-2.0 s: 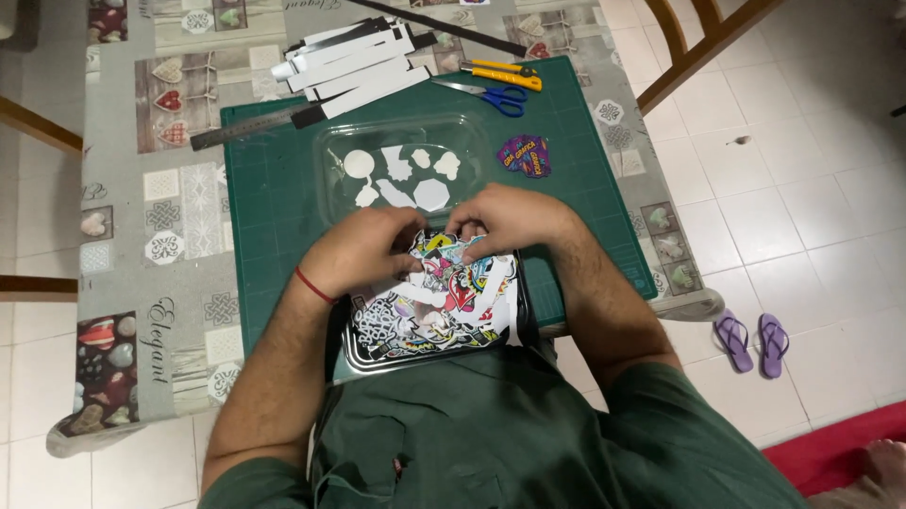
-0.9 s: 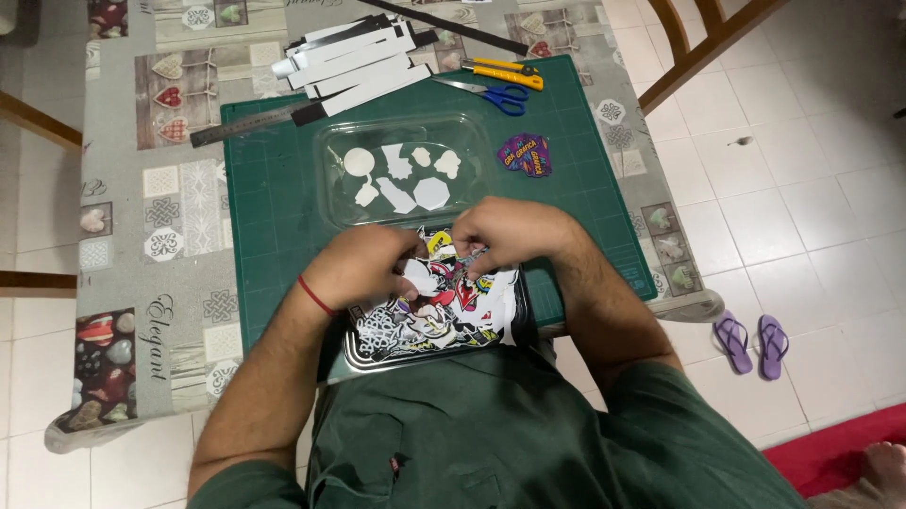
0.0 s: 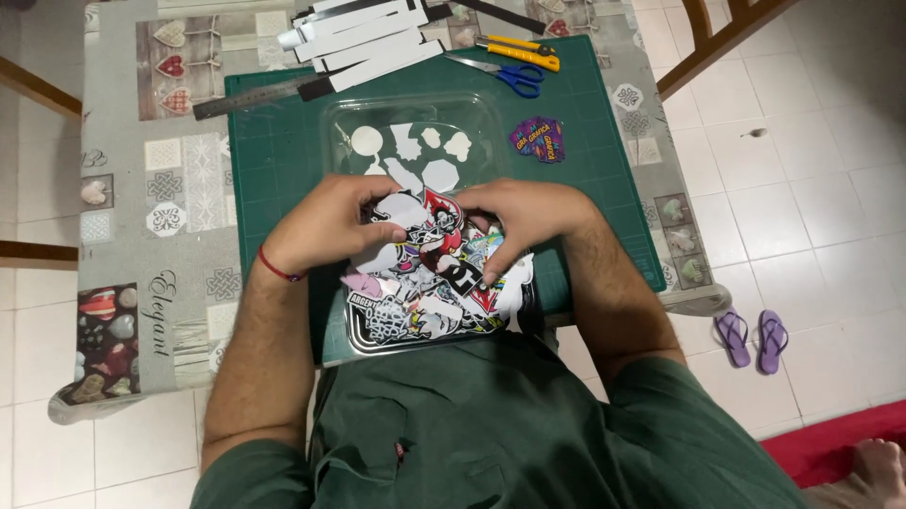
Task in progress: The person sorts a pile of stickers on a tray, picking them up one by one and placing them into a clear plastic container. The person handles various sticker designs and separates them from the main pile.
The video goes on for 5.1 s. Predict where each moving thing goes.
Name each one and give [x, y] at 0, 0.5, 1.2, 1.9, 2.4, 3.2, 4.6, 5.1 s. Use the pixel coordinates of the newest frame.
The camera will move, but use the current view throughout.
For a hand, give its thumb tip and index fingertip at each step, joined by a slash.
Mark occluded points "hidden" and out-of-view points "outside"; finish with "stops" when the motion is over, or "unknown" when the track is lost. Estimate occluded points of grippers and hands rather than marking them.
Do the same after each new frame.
bunch of assorted stickers: [425, 235] [438, 228] [435, 202] [454, 185] [465, 161] [490, 123] [464, 143] [462, 144]
long white-backed sticker: hidden hidden hidden hidden [449, 140] [477, 111] [434, 120] [426, 122]
left hand: [405, 236]/[412, 207] [427, 229]/[436, 193] [430, 181]/[412, 136] [427, 151]/[433, 110] [450, 194]/[423, 144] [399, 162]/[406, 155] [413, 143]/[413, 144] [409, 147]/[407, 138]
right hand: [484, 286]/[461, 228] [473, 262]/[434, 207] [455, 179]/[433, 166] [438, 169]/[435, 154] [453, 146]/[458, 133] [481, 117]/[490, 105] [448, 150]/[458, 129] [440, 164]/[455, 132]

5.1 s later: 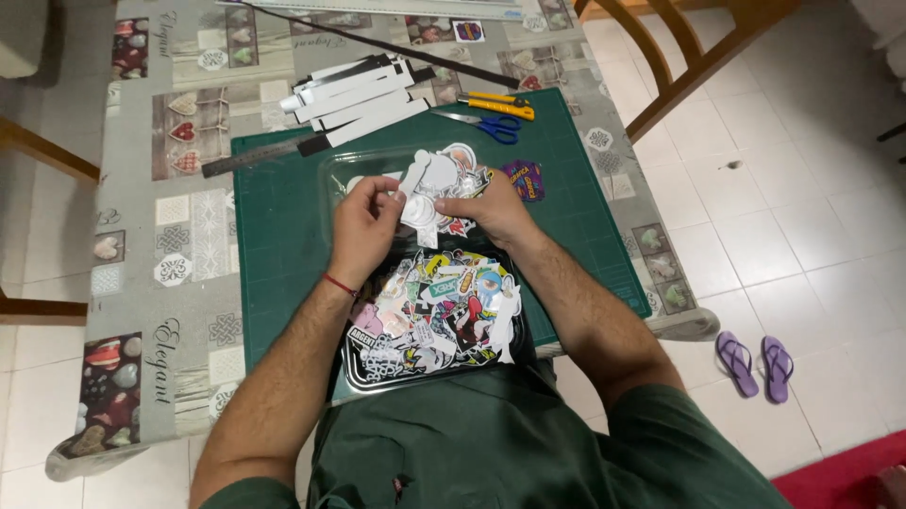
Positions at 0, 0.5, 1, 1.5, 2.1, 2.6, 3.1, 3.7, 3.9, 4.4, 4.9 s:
bunch of assorted stickers: [446, 191] [456, 179] [459, 181] [457, 188] [478, 164] [453, 186] [473, 169] [448, 188] [449, 188] [456, 182] [461, 178]
long white-backed sticker: [413, 173] [384, 161] hidden hidden hidden hidden hidden hidden hidden hidden hidden
black and white face sticker: [418, 212] [431, 190] [429, 191] [399, 197] [403, 222] stops
round white-backed sticker: [440, 173] [459, 154] [459, 157] [447, 167] [478, 141] [447, 166] [474, 145] [445, 166] [444, 164] [454, 157] [460, 155]
left hand: [399, 196]/[397, 188] [362, 176]/[365, 173] [405, 192]/[403, 185] [399, 196]/[388, 181] [391, 198]/[366, 165] [414, 205]/[400, 187] [375, 216]/[397, 194] [419, 205]/[403, 187] [410, 198]/[399, 184] [416, 210]/[402, 183] [405, 193]/[400, 183]
right hand: [427, 210]/[439, 181] [446, 191]/[461, 164] [444, 194]/[457, 165] [433, 206]/[446, 177] [462, 174]/[475, 149] [433, 203]/[445, 173] [458, 178]/[470, 155] [433, 202]/[445, 171] [432, 200]/[444, 171] [441, 191]/[454, 162] [444, 188]/[457, 161]

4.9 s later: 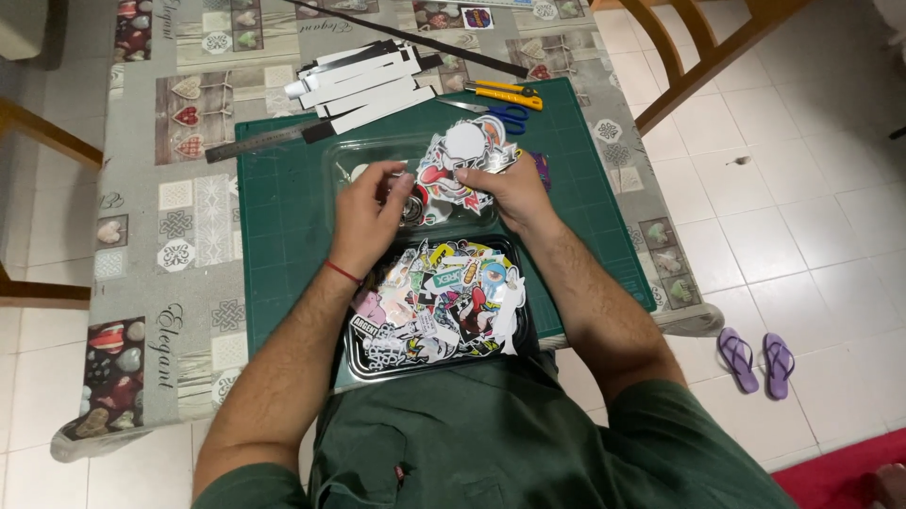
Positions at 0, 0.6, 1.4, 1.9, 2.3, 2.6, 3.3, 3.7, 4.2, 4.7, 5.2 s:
bunch of assorted stickers: [466, 164] [461, 167] [473, 158] [445, 194] [438, 210] [437, 210] [440, 204] [451, 186] stops
red, white and dark sticker: [437, 178] [426, 181] [418, 203] hidden hidden hidden hidden hidden hidden hidden hidden
round white-backed sticker: [466, 140] [456, 146] [471, 135] [430, 179] [422, 196] [413, 196] [403, 187] [399, 178] [413, 186] stops
left hand: [409, 178]/[404, 168] [399, 178]/[405, 188] [403, 195]/[385, 191] [425, 187]/[400, 177] [418, 193]/[405, 185] [418, 196]/[404, 174] [398, 183]/[397, 161] [394, 174]/[388, 163] [411, 184]/[396, 159] [418, 188]/[404, 170] [405, 176]/[400, 170]
right hand: [449, 174]/[462, 146] [444, 180]/[456, 154] [457, 168]/[471, 138] [429, 214]/[434, 183] [422, 227]/[423, 195] [422, 226]/[425, 196] [424, 216]/[429, 192] [437, 196]/[444, 173] [435, 200]/[442, 175] [434, 197]/[440, 172] [442, 193]/[449, 165]

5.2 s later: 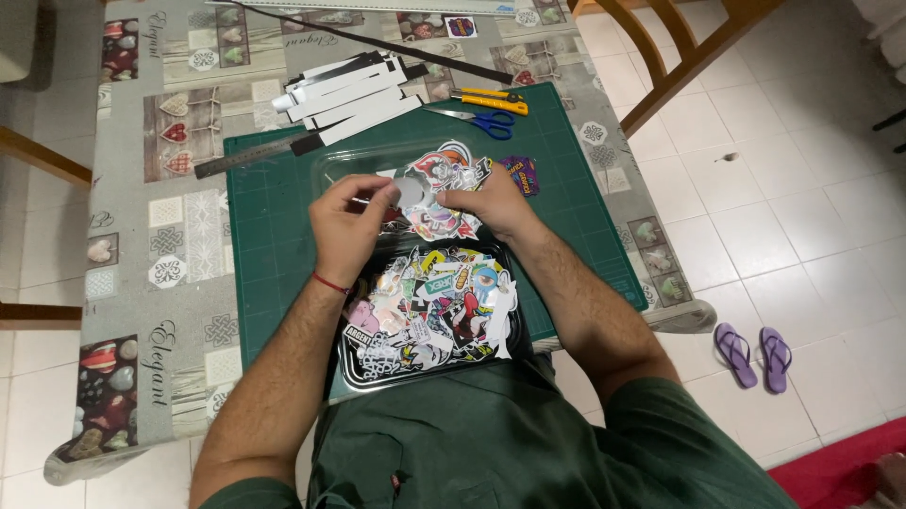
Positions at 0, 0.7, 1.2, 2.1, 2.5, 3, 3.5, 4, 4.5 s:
bunch of assorted stickers: [443, 191] [451, 182] [441, 198] [458, 177] [465, 170] [451, 180] [442, 190] [439, 194] [443, 180]
green and black sticker: hidden [423, 177] [396, 195] hidden hidden hidden hidden hidden hidden
red hooded character sticker: hidden hidden [415, 174] [399, 182] [403, 212] hidden hidden hidden hidden
black lettering sticker: hidden hidden hidden hidden hidden hidden [445, 179] [438, 181] [379, 147]
yellow and black text sticker: hidden hidden hidden hidden hidden hidden hidden [458, 183] [472, 169]
purple and white sticker: hidden hidden hidden [455, 155] [465, 149] [450, 159] [425, 176] [420, 172] [438, 160]
left hand: [394, 186]/[388, 180] [388, 198]/[399, 190] [396, 189]/[388, 179] [380, 196]/[383, 185] [360, 192]/[358, 179] [393, 186]/[388, 164] [427, 215]/[420, 191] [416, 205]/[412, 188] [369, 178]/[367, 171]
right hand: [431, 201]/[438, 174] [439, 193]/[448, 168] [426, 210]/[431, 185] [442, 182]/[453, 159] [452, 178]/[463, 158] [437, 186]/[447, 163] [417, 200]/[428, 181] [418, 210]/[425, 183] [434, 193]/[443, 170]

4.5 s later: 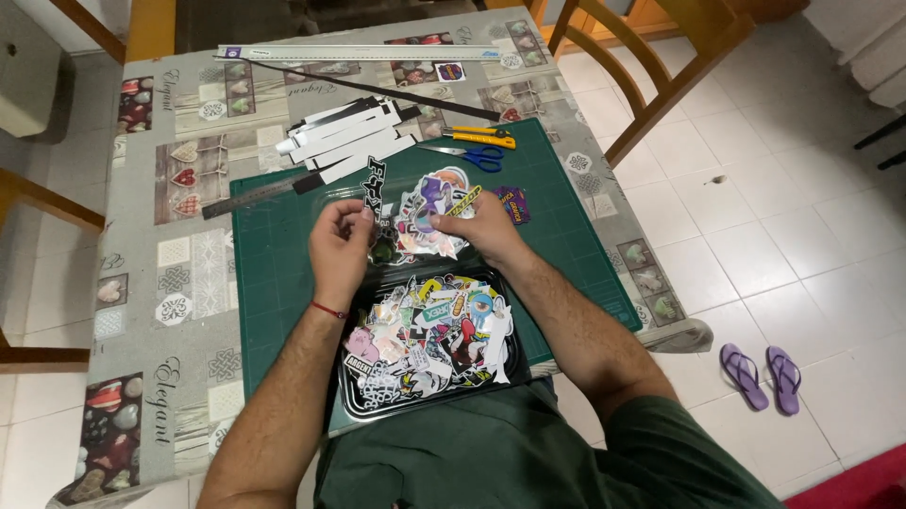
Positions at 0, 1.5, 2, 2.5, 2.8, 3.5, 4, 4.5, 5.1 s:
bunch of assorted stickers: [436, 213] [431, 225] [430, 224] [429, 226] [428, 224] [421, 242] [420, 247] [443, 208] [432, 217]
yellow and black text sticker: [463, 202] [450, 213] [449, 217] [436, 222] [403, 195] hidden hidden hidden hidden
purple and white sticker: [430, 195] [417, 205] [418, 209] [416, 206] [421, 207] [409, 231] [402, 241] [380, 235] hidden
left hand: [366, 214]/[364, 208] [414, 239]/[409, 216] [424, 249]/[406, 213] [409, 234]/[403, 222] [385, 217]/[383, 215] [388, 218]/[384, 209] [385, 219]/[382, 215] [366, 221]/[356, 207] [418, 241]/[395, 209]
right hand: [428, 226]/[436, 204] [413, 225]/[421, 215] [419, 230]/[425, 220] [412, 232]/[423, 219] [416, 227]/[425, 212] [414, 253]/[419, 229] [414, 261]/[414, 234] [432, 213]/[442, 192] [423, 226]/[433, 204]

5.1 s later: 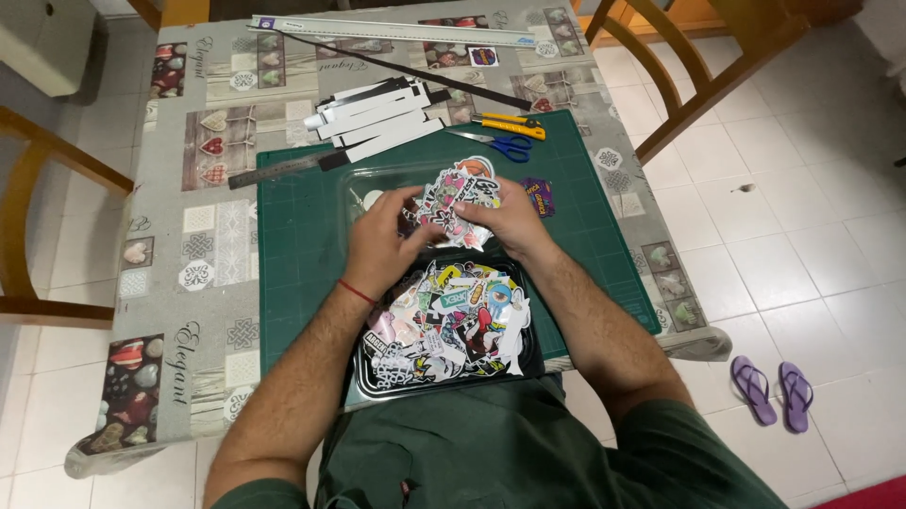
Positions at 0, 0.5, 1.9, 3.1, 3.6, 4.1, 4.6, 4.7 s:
narrow black and white text sticker: [428, 198] [421, 177] hidden hidden hidden hidden hidden hidden
gray and pink sticker: [452, 185] [447, 190] [416, 190] hidden hidden hidden hidden hidden
orange and gray cartoon sticker: hidden hidden [440, 230] [441, 229] [432, 221] [414, 208] [407, 201] [404, 199]
left hand: [442, 226]/[422, 192] [418, 208]/[411, 192] [412, 208]/[408, 189] [429, 221]/[415, 192] [439, 236]/[415, 194] [417, 208]/[409, 189] [398, 199]/[394, 187] [395, 198]/[392, 186]

